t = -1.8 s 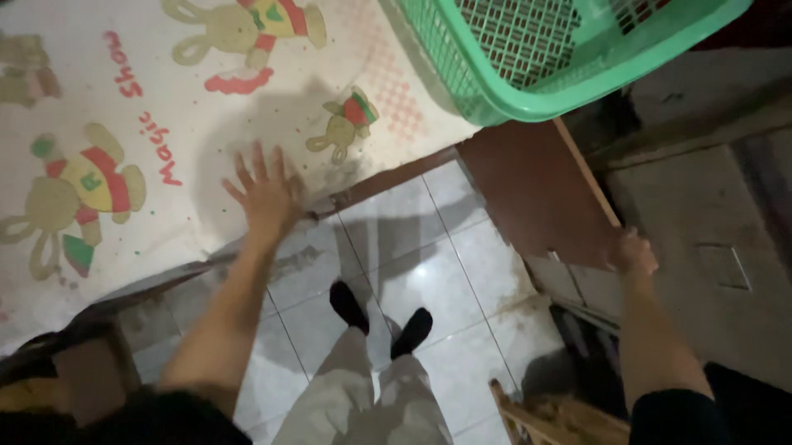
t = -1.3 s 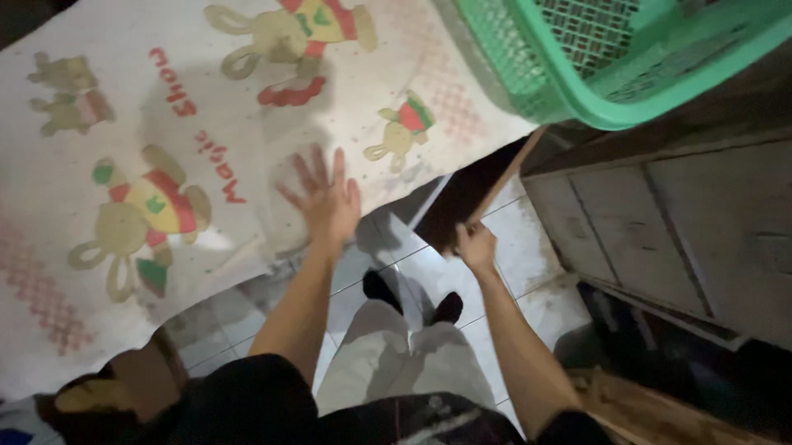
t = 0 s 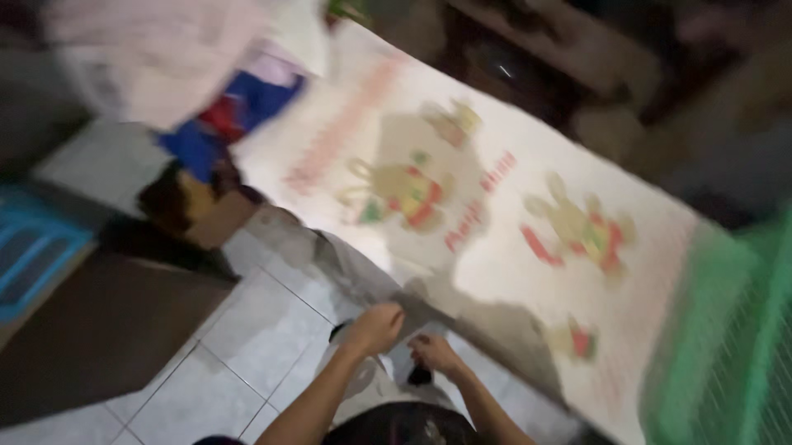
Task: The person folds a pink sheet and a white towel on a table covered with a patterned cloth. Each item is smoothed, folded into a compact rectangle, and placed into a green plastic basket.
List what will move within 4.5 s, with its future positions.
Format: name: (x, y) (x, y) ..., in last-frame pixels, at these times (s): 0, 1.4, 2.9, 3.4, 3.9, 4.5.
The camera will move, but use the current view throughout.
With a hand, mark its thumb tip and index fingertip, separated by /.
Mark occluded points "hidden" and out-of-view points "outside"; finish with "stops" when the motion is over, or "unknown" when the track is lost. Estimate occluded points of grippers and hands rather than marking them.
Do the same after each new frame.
pale pink sheet: (155, 56) outside (360, 148) (397, 65) (414, 151) (447, 252)
left hand: (401, 315)/(399, 315) outside outside outside (197, 68)/(202, 48) (447, 178)/(443, 177)
right hand: (412, 342)/(409, 346) (296, 25)/(310, 19) (647, 297)/(635, 293) outside unknown

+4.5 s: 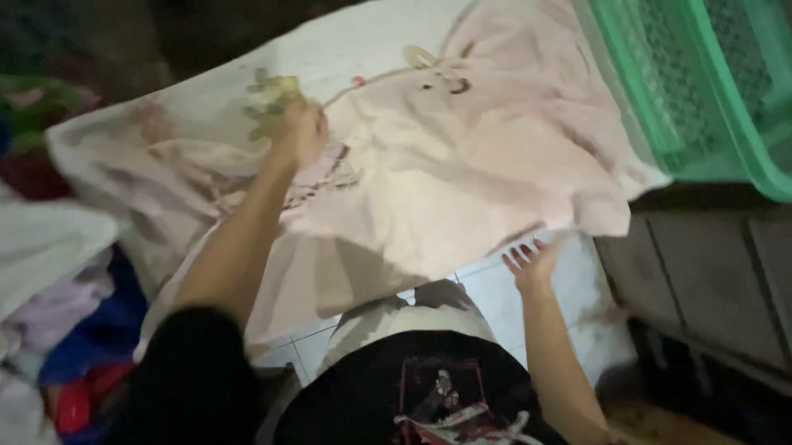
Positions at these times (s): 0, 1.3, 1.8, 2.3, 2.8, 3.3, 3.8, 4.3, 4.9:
pale pink sheet: (402, 179) (360, 182) (372, 202) (384, 206) (402, 216) (357, 185) (351, 182) (349, 177) (349, 191)
left hand: (319, 121)/(314, 123) (306, 281)/(318, 268) (186, 362)/(190, 339) (113, 369)/(126, 341) (158, 264)/(158, 258) (404, 197)/(398, 204) (395, 194)/(395, 193) (399, 188)/(394, 182) (418, 196)/(416, 183)
right hand: (556, 235)/(529, 237) (477, 224)/(474, 220) (534, 214)/(523, 208) (634, 215)/(622, 198) (685, 173)/(661, 159) (425, 248)/(422, 222) (393, 183)/(401, 166) (421, 207)/(405, 176) (429, 186)/(430, 180)

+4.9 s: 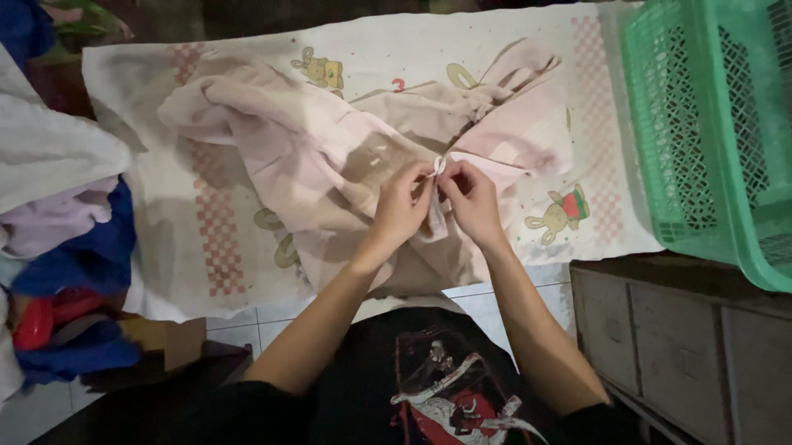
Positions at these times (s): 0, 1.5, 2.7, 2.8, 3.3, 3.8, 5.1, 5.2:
pale pink sheet: (371, 161) (295, 23) outside outside (340, 160) (351, 157) (350, 98) (346, 99)
left hand: (431, 178)/(433, 167) outside unknown
right hand: (441, 176)/(443, 172) outside outside outside (645, 221)/(642, 219) (561, 265)/(560, 251) (477, 35)/(477, 28) (475, 47)/(478, 38)

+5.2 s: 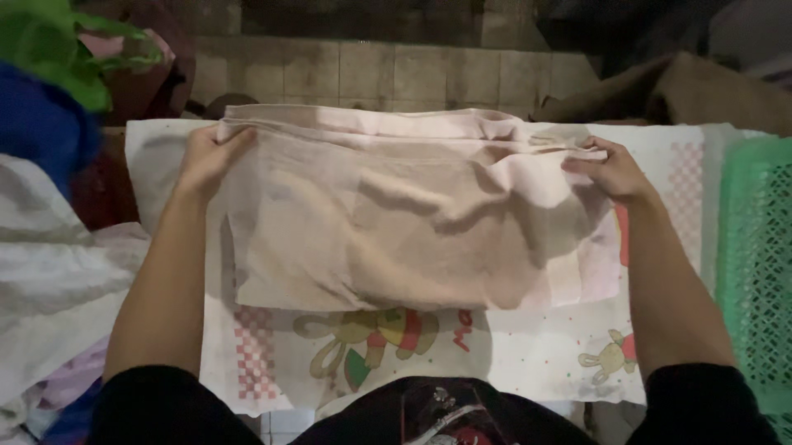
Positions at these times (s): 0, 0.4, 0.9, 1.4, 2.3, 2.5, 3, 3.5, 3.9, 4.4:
pale pink sheet: (421, 213) (436, 231) (413, 345) (421, 301) (429, 298) (429, 298) (421, 293) (428, 283) stops
left hand: (252, 134)/(255, 135) (193, 167)/(197, 168) (12, 324)/(24, 322) (246, 200)/(248, 203) (389, 375)/(386, 327) (367, 337)/(361, 299) (434, 223)/(431, 217) (382, 343)/(379, 297) (293, 295)/(271, 261) (336, 232)/(321, 197)
right hand: (572, 164)/(576, 152) (666, 189)/(690, 179) (782, 313)/outside (612, 241)/(632, 241) (491, 290)/(513, 252) (532, 257)/(561, 224) (439, 344)/(462, 305) (536, 331)/(564, 296) (582, 302)/(620, 282) (502, 246)/(527, 212)

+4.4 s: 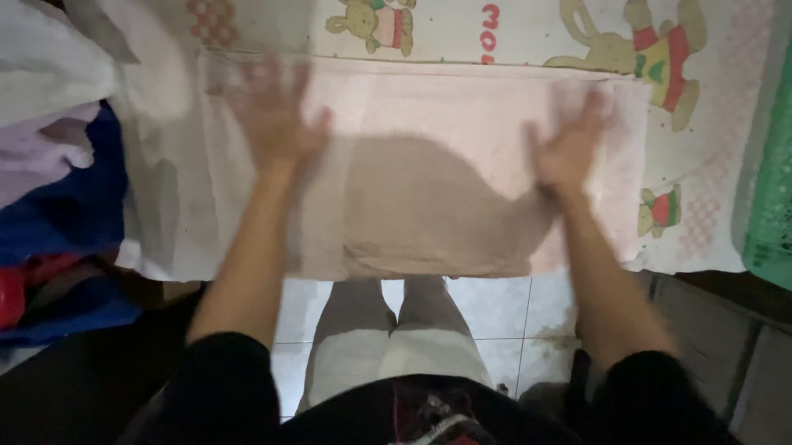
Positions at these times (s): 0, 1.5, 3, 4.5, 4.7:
pale pink sheet: (427, 171) (439, 180) (409, 186) (481, 169) (476, 171)
left hand: (324, 112)/(300, 62) (257, 253)/(248, 258) (256, 270)/(229, 237) (423, 106)/(404, 52) (378, 68)/(361, 42)
right hand: (526, 128)/(562, 83) (619, 229)/(621, 217) (210, 110)/(197, 80) (465, 232)/(482, 213) (455, 248)/(467, 226)

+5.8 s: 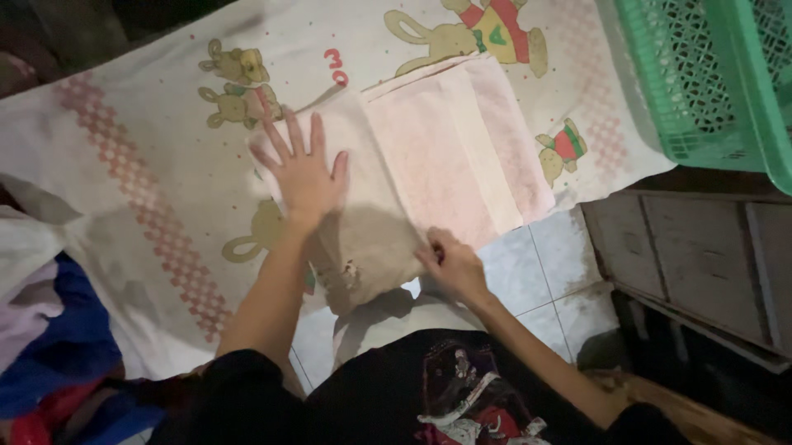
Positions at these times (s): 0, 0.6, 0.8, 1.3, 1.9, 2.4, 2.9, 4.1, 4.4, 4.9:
pale pink sheet: (402, 179) (414, 170) (431, 180) (384, 196) (368, 187) (349, 193) (366, 187) (398, 199) (398, 207) (552, 232)
left hand: (349, 155)/(312, 114) (465, 66)/(470, 54) (462, 70)/(477, 55) (321, 132)/(329, 120) (302, 151)/(303, 122) (398, 172)/(391, 121) (356, 126)/(322, 96) (312, 222)/(309, 204) (344, 255)/(328, 226) (481, 276)/(452, 230)
right hand: (421, 256)/(429, 244) (519, 187)/(523, 183) (527, 206)/(531, 194) (382, 302)/(377, 269) (364, 256)/(372, 210) (340, 286)/(337, 238) (390, 278)/(391, 250) (481, 226)/(484, 208) (469, 208)/(476, 187) (652, 262)/(638, 224)

